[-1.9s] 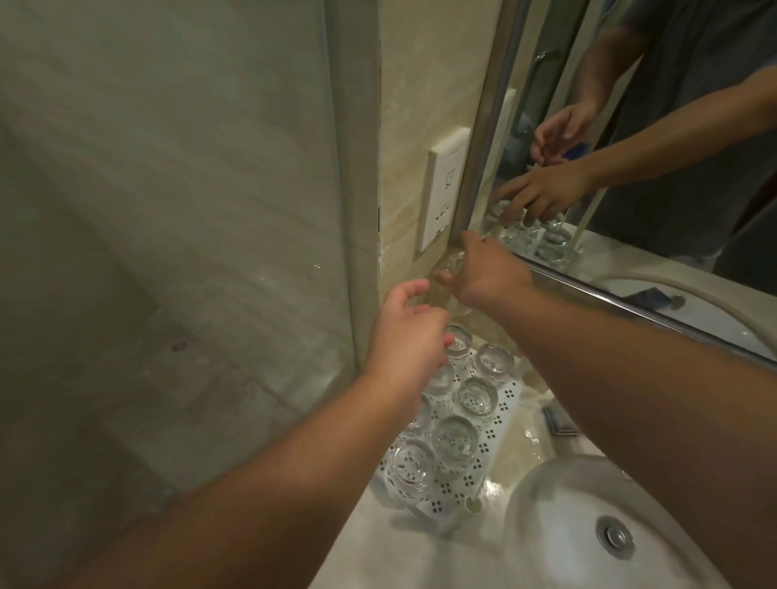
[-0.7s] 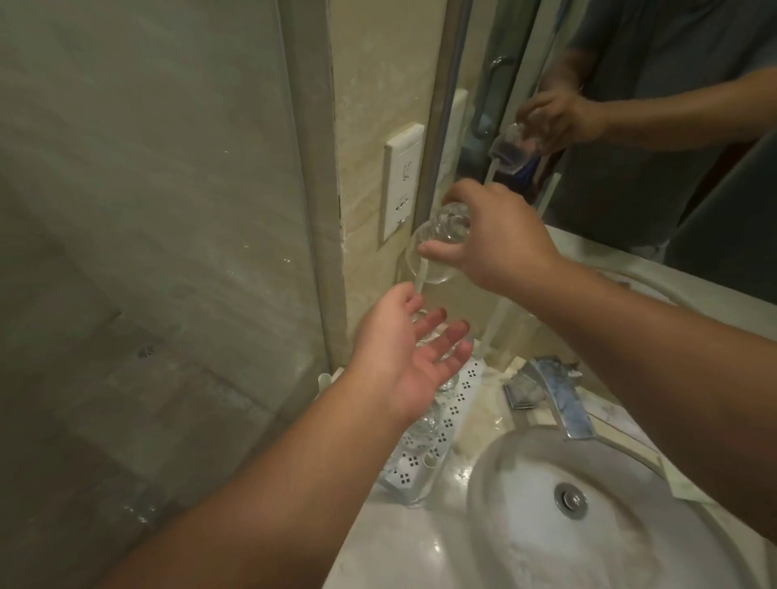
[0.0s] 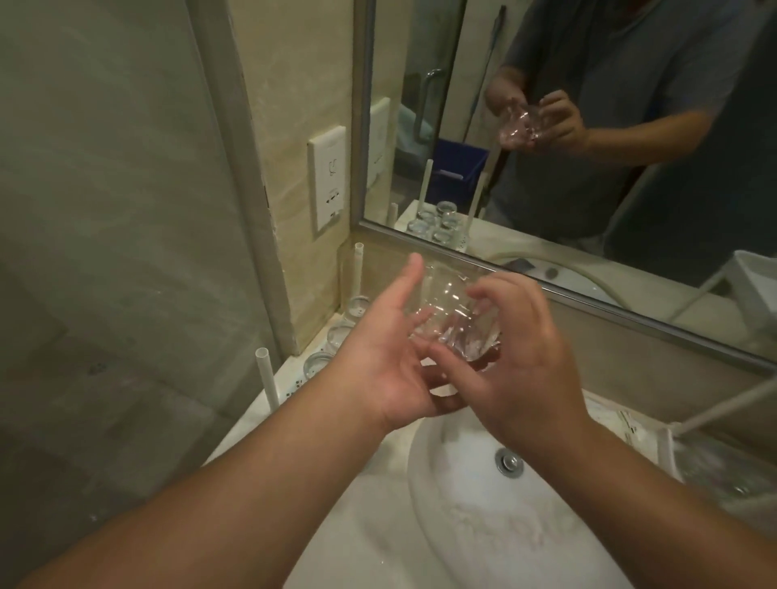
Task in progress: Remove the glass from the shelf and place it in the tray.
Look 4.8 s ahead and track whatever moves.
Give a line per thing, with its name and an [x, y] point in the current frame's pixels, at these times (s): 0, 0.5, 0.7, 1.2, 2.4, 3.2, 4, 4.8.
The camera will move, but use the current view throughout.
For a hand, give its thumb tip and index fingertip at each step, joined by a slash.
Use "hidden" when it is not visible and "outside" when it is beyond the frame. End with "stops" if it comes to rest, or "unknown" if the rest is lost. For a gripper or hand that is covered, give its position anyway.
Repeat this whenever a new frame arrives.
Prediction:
clear drinking glass: [454, 311] [511, 340] [537, 353] [680, 470] outside [731, 514] [715, 498] [708, 503]
left hand: [434, 254]/[463, 310] [569, 334]/[498, 290] [602, 378]/[542, 306] [775, 527]/[709, 430] outside outside/[746, 522] outside/[768, 535] outside/[755, 538]
right hand: [428, 347]/[467, 290] [488, 385]/[546, 310] [523, 416]/[572, 351] [664, 520]/[723, 482] outside [731, 528]/[761, 500] [716, 511]/[742, 486] [762, 565]/outside

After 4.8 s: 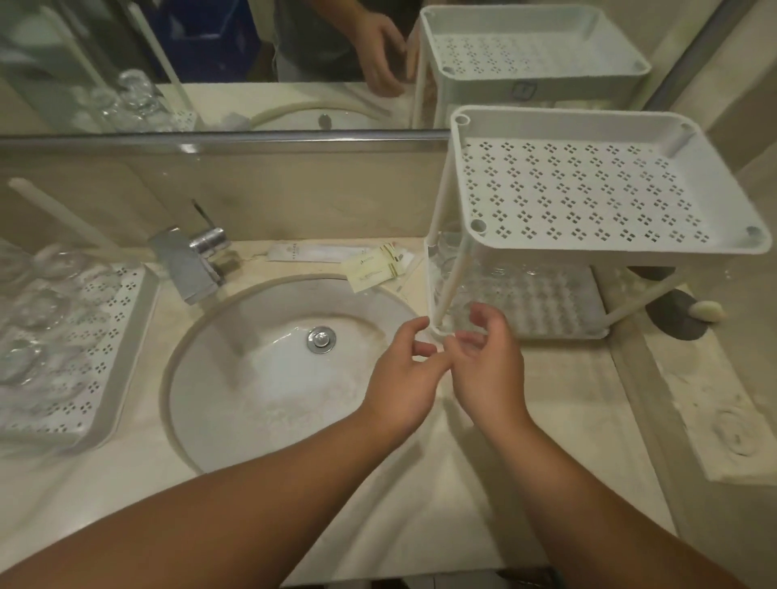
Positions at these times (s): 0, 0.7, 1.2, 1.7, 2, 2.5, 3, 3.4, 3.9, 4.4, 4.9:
left hand: [455, 352]/[436, 317] [85, 403]/[54, 351] outside outside [4, 406]/outside outside outside outside outside outside outside
right hand: [452, 336]/[469, 305] [129, 371]/[129, 322] outside outside outside [12, 423]/outside outside outside outside outside outside

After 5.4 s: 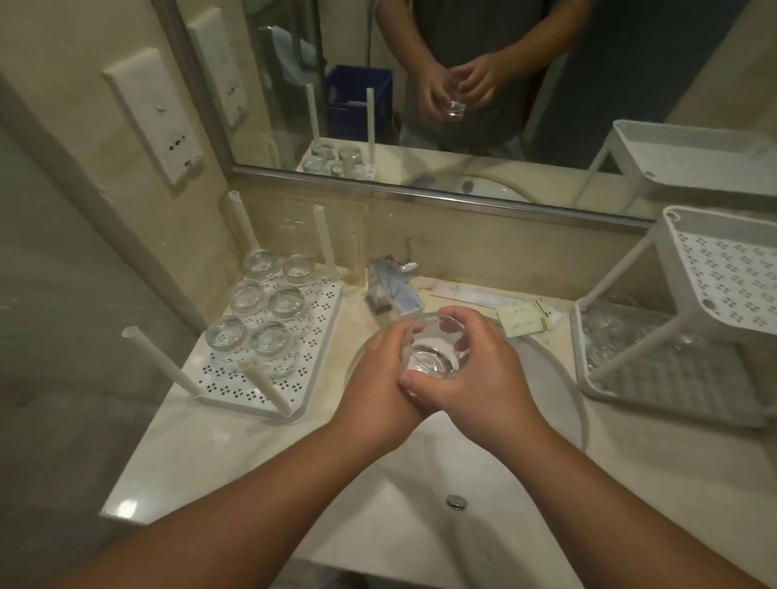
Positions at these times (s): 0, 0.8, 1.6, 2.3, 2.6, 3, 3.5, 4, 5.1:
clear drinking glass: [433, 349] [650, 411] [683, 373] [651, 361] [647, 360] stops
left hand: [454, 390]/[441, 321] [654, 442]/[627, 415] [718, 390]/[707, 390] [700, 385]/[701, 400] [708, 390]/[699, 403] [689, 383]/[696, 392] [692, 381]/[687, 384] [666, 386]/[666, 387] [388, 379]/[391, 347]
right hand: [399, 382]/[432, 309] [638, 426]/[678, 383] [685, 378]/[712, 350] [666, 375]/[685, 350] [658, 375]/[678, 345] [658, 368]/[680, 343] [649, 361]/[682, 344] [661, 375]/[684, 358] [406, 362]/[408, 332]

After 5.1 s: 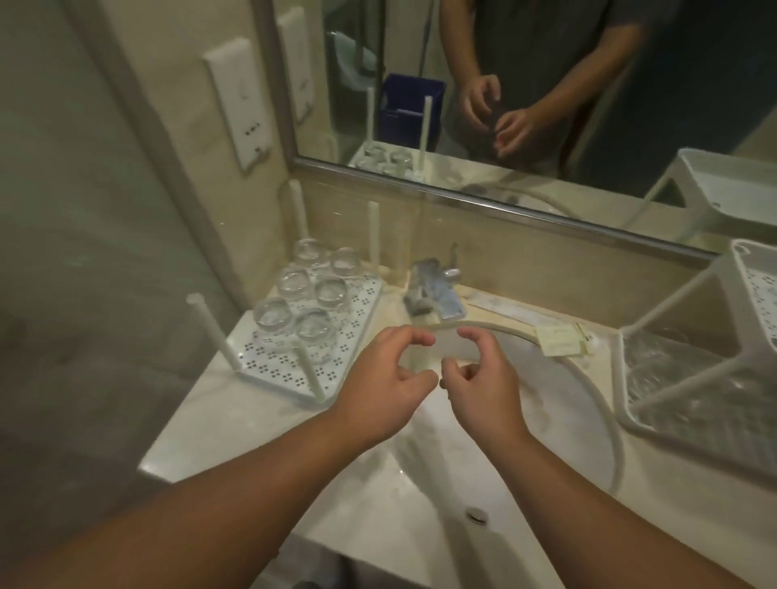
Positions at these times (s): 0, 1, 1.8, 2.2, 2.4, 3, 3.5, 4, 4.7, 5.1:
clear drinking glass: [316, 330] [316, 330] [310, 337] [315, 313] [308, 290] [278, 260] [282, 237] [317, 247] [416, 294] [536, 351]
left hand: [435, 375]/[440, 345] [267, 312]/[271, 299] [282, 328]/[288, 317] [272, 318]/[280, 309] [266, 311]/[276, 310] [249, 253]/[306, 298] [254, 190]/[309, 253] [326, 233]/[314, 218] [426, 320]/[421, 264] [550, 382]/[536, 314]
right hand: [449, 363]/[454, 333] [316, 343]/[295, 305] [314, 349]/[299, 319] [303, 335]/[300, 297] [296, 313]/[292, 272] [278, 281]/[266, 231] [288, 282]/[291, 240] [298, 283]/[342, 207] [393, 328]/[424, 259] [505, 377]/[550, 316]

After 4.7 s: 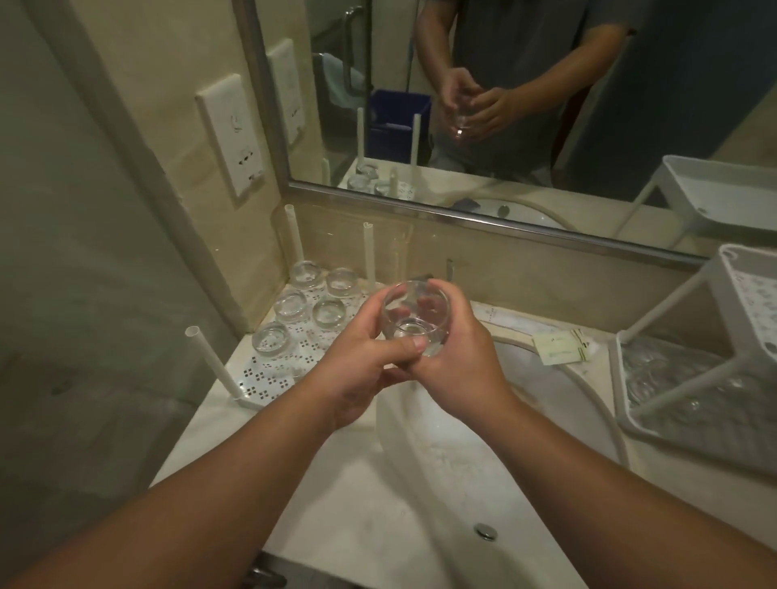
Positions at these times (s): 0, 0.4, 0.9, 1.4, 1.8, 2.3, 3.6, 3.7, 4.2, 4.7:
clear drinking glass: [415, 317] [530, 368] [675, 440] [767, 473] outside [750, 418] [732, 402] stops
left hand: [426, 345]/[418, 288] [552, 400]/[534, 330] [714, 473]/[703, 399] outside/[775, 448] outside outside/[767, 422] outside/[745, 424] outside/[744, 423] outside/[754, 424] [775, 457]/[742, 423]
right hand: [394, 353]/[421, 282] [507, 396]/[548, 332] [656, 465]/[705, 416] [760, 499]/outside outside [761, 428]/outside [729, 412]/[776, 393] [728, 413]/[776, 395] [763, 431]/outside [760, 448]/outside

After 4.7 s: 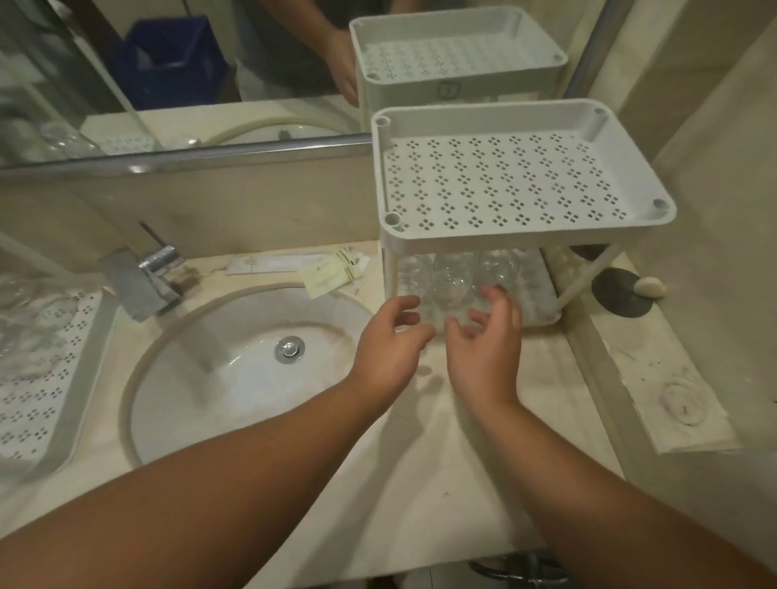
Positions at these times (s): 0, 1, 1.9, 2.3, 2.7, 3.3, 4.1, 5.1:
left hand: [433, 328]/[427, 300] outside outside outside outside outside outside outside
right hand: [451, 318]/[476, 287] [30, 392]/outside outside outside outside outside outside outside

